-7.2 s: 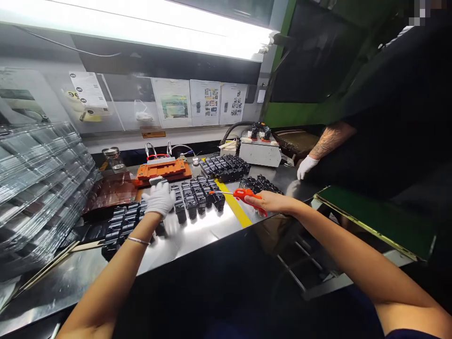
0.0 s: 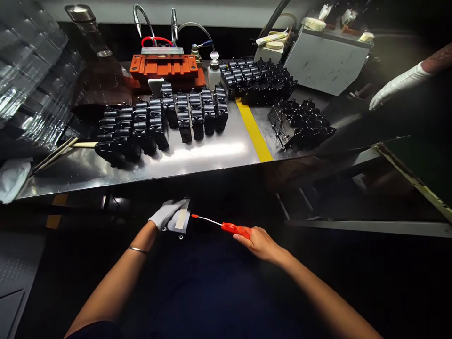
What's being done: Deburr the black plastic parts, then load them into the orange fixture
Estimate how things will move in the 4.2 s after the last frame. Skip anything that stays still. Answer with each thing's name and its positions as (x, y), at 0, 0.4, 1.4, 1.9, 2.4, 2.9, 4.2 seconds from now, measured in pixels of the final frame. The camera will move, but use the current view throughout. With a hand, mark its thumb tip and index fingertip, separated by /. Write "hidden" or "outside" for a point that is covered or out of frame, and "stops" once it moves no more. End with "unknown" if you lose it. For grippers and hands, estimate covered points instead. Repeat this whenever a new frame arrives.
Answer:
red air blow gun: (229, 227) (217, 234) (261, 248) (256, 234) (264, 224) (263, 212) (230, 219)
black plastic part: (179, 219) (184, 209) (185, 210) (236, 139) (247, 131) stops
black plastic part: (221, 109) (221, 109) (221, 109) (221, 109) (216, 133) (211, 159) (180, 205)
left hand: (187, 200)/(187, 202) (189, 196)/(183, 194) (191, 216)/(192, 207) (252, 132)/(244, 123) unknown
right hand: (233, 232)/(238, 240) (220, 240)/(232, 247) (268, 244)/(282, 257) (261, 242)/(267, 251) (269, 237)/(265, 243) (266, 223)/(266, 233) (233, 224)/(233, 230)

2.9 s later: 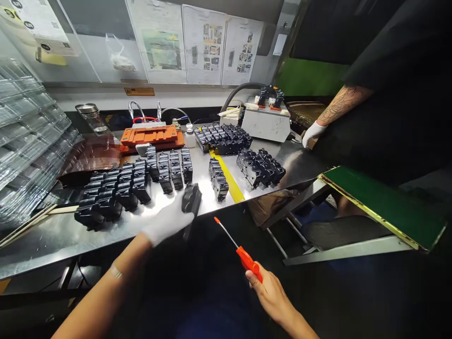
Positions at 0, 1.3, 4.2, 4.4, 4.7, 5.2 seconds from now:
red air blow gun: (243, 256) (214, 272) (234, 265) (218, 285) (194, 280) hidden
black plastic part: (190, 207) (160, 264) (205, 179) stops
black plastic part: (186, 166) (186, 166) (166, 261) (147, 287) (136, 294) (146, 278)
left hand: (191, 216)/(189, 197) (158, 273)/(157, 259) (172, 248)/(171, 232) (156, 267)/(157, 267) (148, 267)/(149, 271) (151, 274)/(155, 266)
right hand: (246, 269)/(250, 283) (216, 278)/(219, 287) (235, 277)/(241, 288) (223, 294)/(232, 305) (196, 294)/(210, 302) unknown

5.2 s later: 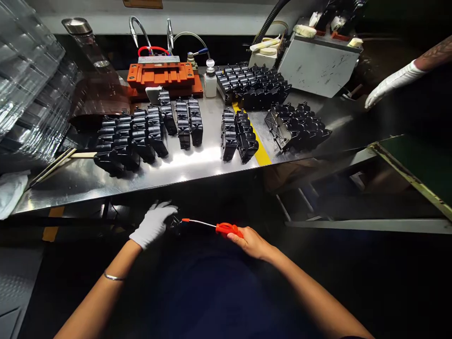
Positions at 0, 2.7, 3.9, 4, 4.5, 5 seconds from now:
red air blow gun: hidden (243, 224) (216, 231) (218, 229) (212, 241) (217, 227)
black plastic part: (169, 222) (221, 137) stops
black plastic part: (196, 122) hidden (168, 211) (167, 218) (168, 218) (177, 220)

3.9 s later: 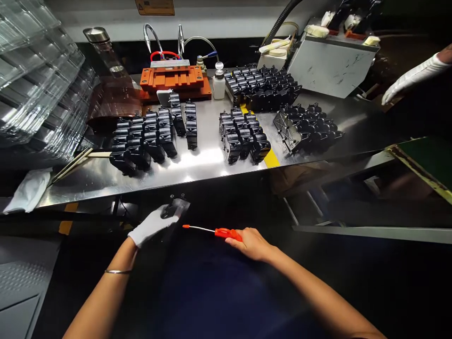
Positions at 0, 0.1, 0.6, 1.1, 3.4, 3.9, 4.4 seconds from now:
red air blow gun: (222, 233) (224, 231) (218, 243) (223, 229) (223, 230) (226, 230) (218, 243)
black plastic part: (175, 211) (174, 218) (175, 218) (183, 220) (216, 138) stops
black plastic part: (191, 125) (191, 125) (191, 125) (191, 125) (165, 234) (174, 212) (172, 220)
left hand: (176, 218)/(175, 210) (176, 221)/(176, 212) (182, 202)/(179, 203) (188, 205)/(184, 204) (169, 212)/(172, 214) (181, 216)/(180, 207) (178, 200)/(174, 199)
right hand: (225, 236)/(233, 245) (228, 236)/(232, 244) (222, 248)/(232, 255) (225, 236)/(234, 243) (225, 240)/(235, 248) (229, 236)/(229, 242) (223, 249)/(233, 255)

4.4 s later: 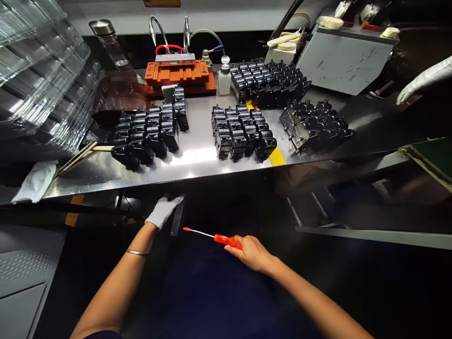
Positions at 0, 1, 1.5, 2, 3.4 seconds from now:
red air blow gun: (221, 239) (230, 220) (234, 228) (240, 226) (227, 227)
black plastic part: (175, 215) (186, 218) (198, 145) (208, 135) (208, 135)
black plastic part: (181, 108) (181, 108) (181, 108) hidden (174, 207)
left hand: (182, 195)/(177, 194) (195, 205)/(189, 205) (209, 129)/(205, 132) unknown
right hand: (225, 245)/(236, 252) (234, 225)/(241, 234) (235, 236)/(243, 243) (244, 239)/(243, 239) (231, 235)/(230, 238)

